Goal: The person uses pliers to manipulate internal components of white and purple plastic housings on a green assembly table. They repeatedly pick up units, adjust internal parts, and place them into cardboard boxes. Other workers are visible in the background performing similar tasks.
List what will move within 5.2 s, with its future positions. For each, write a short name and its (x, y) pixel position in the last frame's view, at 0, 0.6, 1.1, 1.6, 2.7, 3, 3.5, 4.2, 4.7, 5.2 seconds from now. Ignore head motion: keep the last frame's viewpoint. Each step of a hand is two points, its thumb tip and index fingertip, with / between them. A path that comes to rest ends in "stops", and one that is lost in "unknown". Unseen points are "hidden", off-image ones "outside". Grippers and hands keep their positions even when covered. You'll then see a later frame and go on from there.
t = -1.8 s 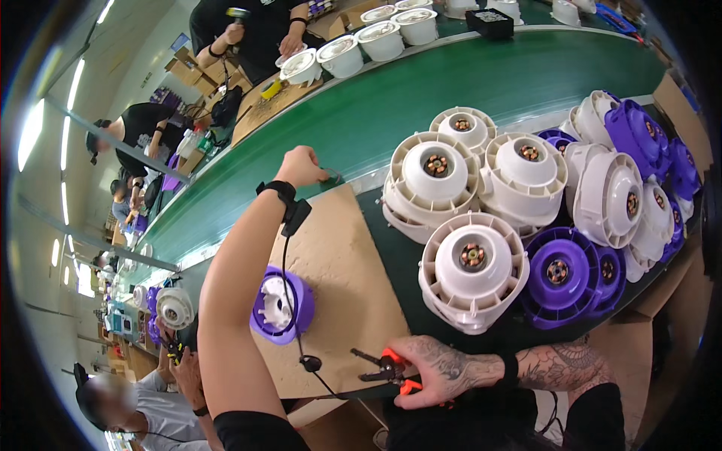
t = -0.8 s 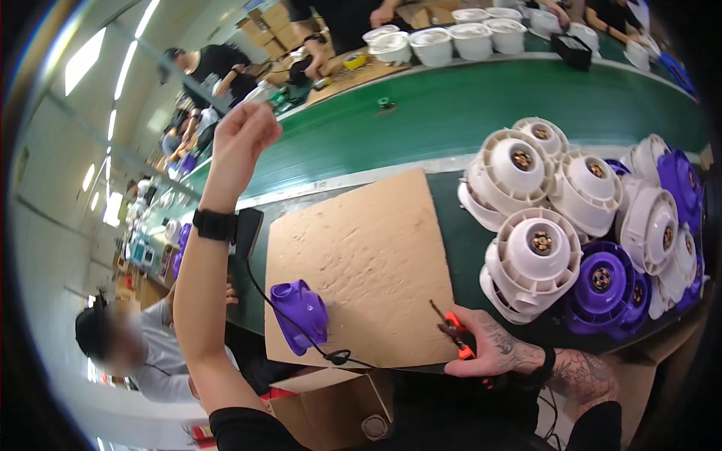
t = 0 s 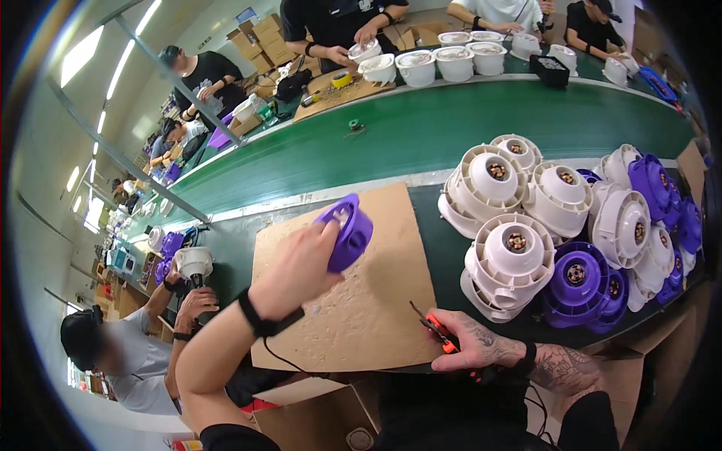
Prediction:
orange-handled pliers: (440, 331) (433, 330) (465, 331) (453, 320) (423, 271) (418, 281) (415, 286) (456, 313) (449, 325) (439, 335)
purple plastic housing: (344, 232) (295, 147) stops
white plastic housing: hidden hidden hidden outside (377, 434) (369, 432) (345, 428) (359, 308) (361, 306) (365, 279)
left hand: (341, 275)/(338, 228) (391, 185)/(389, 172) (401, 355)/(404, 320) (351, 398)/(349, 397) (382, 444)/(381, 445) (366, 439)/(369, 435) (346, 444)/(345, 434) (333, 324)/(334, 321) (353, 313)/(340, 279) (370, 293)/(348, 246)
right hand: (431, 368)/(435, 338) (426, 365)/(433, 337) (454, 363)/(439, 327) (456, 343)/(447, 309) (420, 264)/(427, 276) (411, 276)/(422, 286) (418, 290)/(422, 296) (454, 353)/(448, 325) (446, 362)/(445, 335) (435, 361)/(442, 359)

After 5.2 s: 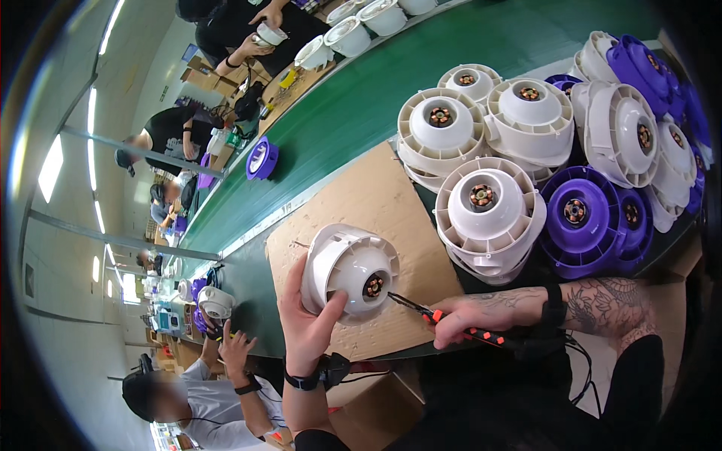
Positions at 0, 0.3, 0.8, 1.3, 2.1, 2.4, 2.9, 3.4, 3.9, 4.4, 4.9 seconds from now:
orange-handled pliers: (434, 316) (432, 312) (434, 309) (432, 307) (441, 320) (437, 314) (439, 323) (446, 333) (450, 329) stops
white plastic housing: (351, 274) (356, 267) (364, 263) (367, 261) (353, 280) (357, 277) (361, 296) (381, 295) (380, 301) (390, 298) (386, 297)
left hand: (345, 294)/(314, 253) (359, 286)/(337, 240) (370, 285)/(351, 233) (380, 279)/(349, 233) (363, 321)/(302, 296) (373, 315)/(320, 299) (385, 328)/(341, 326) (380, 324)/(326, 317) (397, 332)/(339, 325) (391, 322)/(337, 313) (398, 331)/(339, 320)
right hand: (433, 346)/(446, 339) (426, 338)/(448, 337) (421, 332)/(447, 336) (424, 329)/(441, 338) (440, 337)/(450, 341) (426, 336)/(453, 339) (433, 347)/(452, 348) (457, 358)/(452, 351) (457, 357)/(458, 347) (455, 360)/(459, 342) (449, 357)/(458, 342)

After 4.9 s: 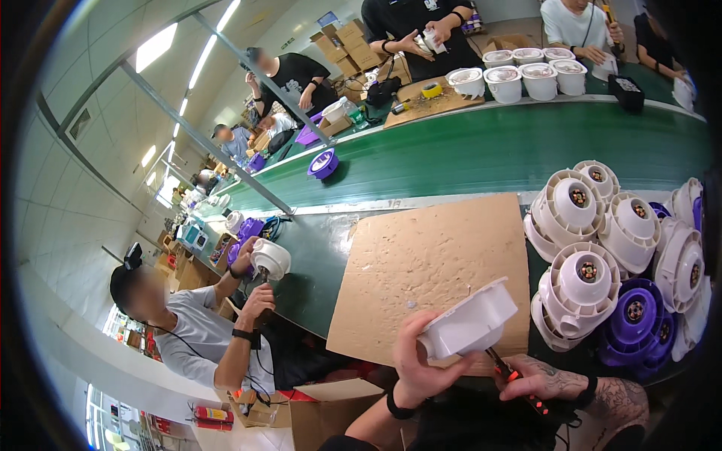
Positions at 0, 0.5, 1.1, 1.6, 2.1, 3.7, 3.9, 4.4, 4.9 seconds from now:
orange-handled pliers: (508, 372) (507, 371) (503, 364) (495, 367) (500, 359) (498, 363) (499, 369) (488, 385) (485, 391)
white plastic housing: (468, 321) (466, 315) (476, 302) (458, 309) (451, 308) (449, 317) (453, 317) (461, 323) (453, 336)
left hand: (473, 353)/(432, 323) (473, 350)/(424, 316) (464, 331)/(422, 283) (455, 345)/(410, 306) (454, 342)/(407, 312) (446, 341)/(393, 324) (440, 346)/(397, 323) (451, 351)/(406, 304) (449, 358)/(417, 315)
right hand: (497, 393)/(502, 385) (496, 392)/(504, 378) (491, 381)/(511, 388) (487, 384)/(491, 391) (489, 380)/(495, 384) (491, 382)/(496, 387) (490, 386)/(505, 393) (479, 400)/(487, 407) (474, 408)/(482, 413)

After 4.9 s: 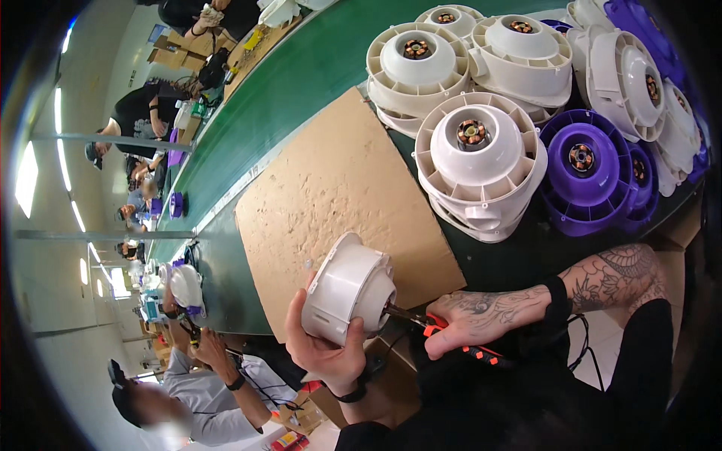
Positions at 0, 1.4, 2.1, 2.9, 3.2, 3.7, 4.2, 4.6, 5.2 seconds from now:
orange-handled pliers: (433, 324) (435, 341) (432, 319) (391, 293) (393, 290) (401, 295) (417, 307) (403, 298) (396, 294)
white plastic housing: (349, 290) (352, 301) (338, 294) (322, 292) (324, 290) (330, 292) (323, 296) (330, 292) (328, 289)
left hand: (359, 315)/(295, 290) (348, 337)/(271, 311) (312, 302)/(284, 268) (308, 301)/(268, 284) (313, 298)/(271, 283) (318, 304)/(275, 283) (319, 304)/(266, 286) (311, 302)/(273, 280) (311, 303)/(270, 284)
right hand: (426, 353)/(448, 344) (436, 368)/(441, 362) (449, 342)/(460, 296) (414, 306)/(406, 268) (410, 317)/(407, 275) (424, 333)/(422, 287) (439, 339)/(442, 291) (425, 316)/(418, 272) (416, 313)/(420, 275)

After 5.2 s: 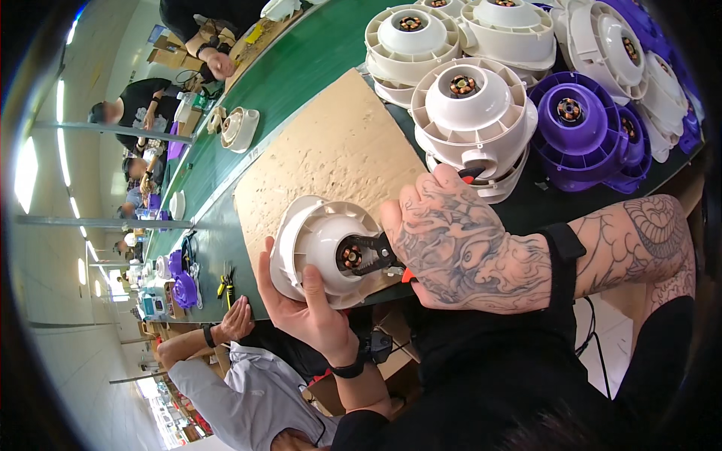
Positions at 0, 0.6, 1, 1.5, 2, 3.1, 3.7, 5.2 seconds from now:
orange-handled pliers: (395, 253) (398, 251) (410, 262) (429, 283) (437, 251) (420, 234) (421, 225) (431, 229)
white plastic housing: (325, 250) (327, 251) (331, 256) (331, 238) (325, 198) stops
cream plastic housing: (239, 129) (239, 129) (239, 129) (239, 129) (239, 129) (212, 169) (210, 184) (263, 238)
copper-wound motor stator with wires: hidden hidden hidden hidden hidden (205, 168) (209, 182) (266, 234)
left hand: (307, 265)/(266, 250) (313, 262)/(268, 251) (325, 266)/(272, 255) (319, 256)/(272, 241) (312, 305)/(315, 293) (226, 173)/(214, 175) (233, 205)/(218, 212) (259, 264)/(256, 250)
right hand: (416, 274)/(419, 232) (416, 282)/(426, 243) (426, 292)/(437, 261) (427, 327)/(462, 310) (453, 291)/(439, 270) (428, 254)/(423, 249) (452, 252)/(431, 247) (454, 261)/(433, 249)

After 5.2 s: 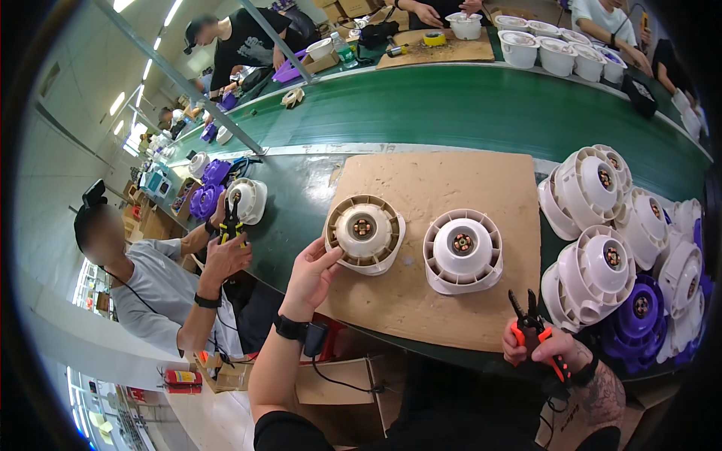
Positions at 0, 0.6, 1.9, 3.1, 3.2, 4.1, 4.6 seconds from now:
orange-handled pliers: (530, 330) (496, 335) (445, 300) (504, 231) (484, 217) (495, 204) (502, 226)
cream plastic housing: (364, 233) (384, 269) (401, 318) (384, 219) (363, 229) (375, 121) (375, 121)
copper-wound motor stator with wires: (361, 228) (391, 265) (409, 296) (469, 212) (448, 200) (454, 188) (453, 208)
left hand: (336, 250)/(337, 233) (359, 287)/(343, 250) (367, 294)/(361, 262) (341, 183)/(364, 184) (323, 203)/(335, 207) (389, 242)/(380, 211) (337, 209)/(393, 220)
right hand: (535, 362)/(518, 343) (492, 353)/(517, 324) (461, 301)/(466, 275) (506, 264)/(533, 243) (494, 253)/(519, 233) (493, 247)/(530, 233) (497, 274)/(533, 253)

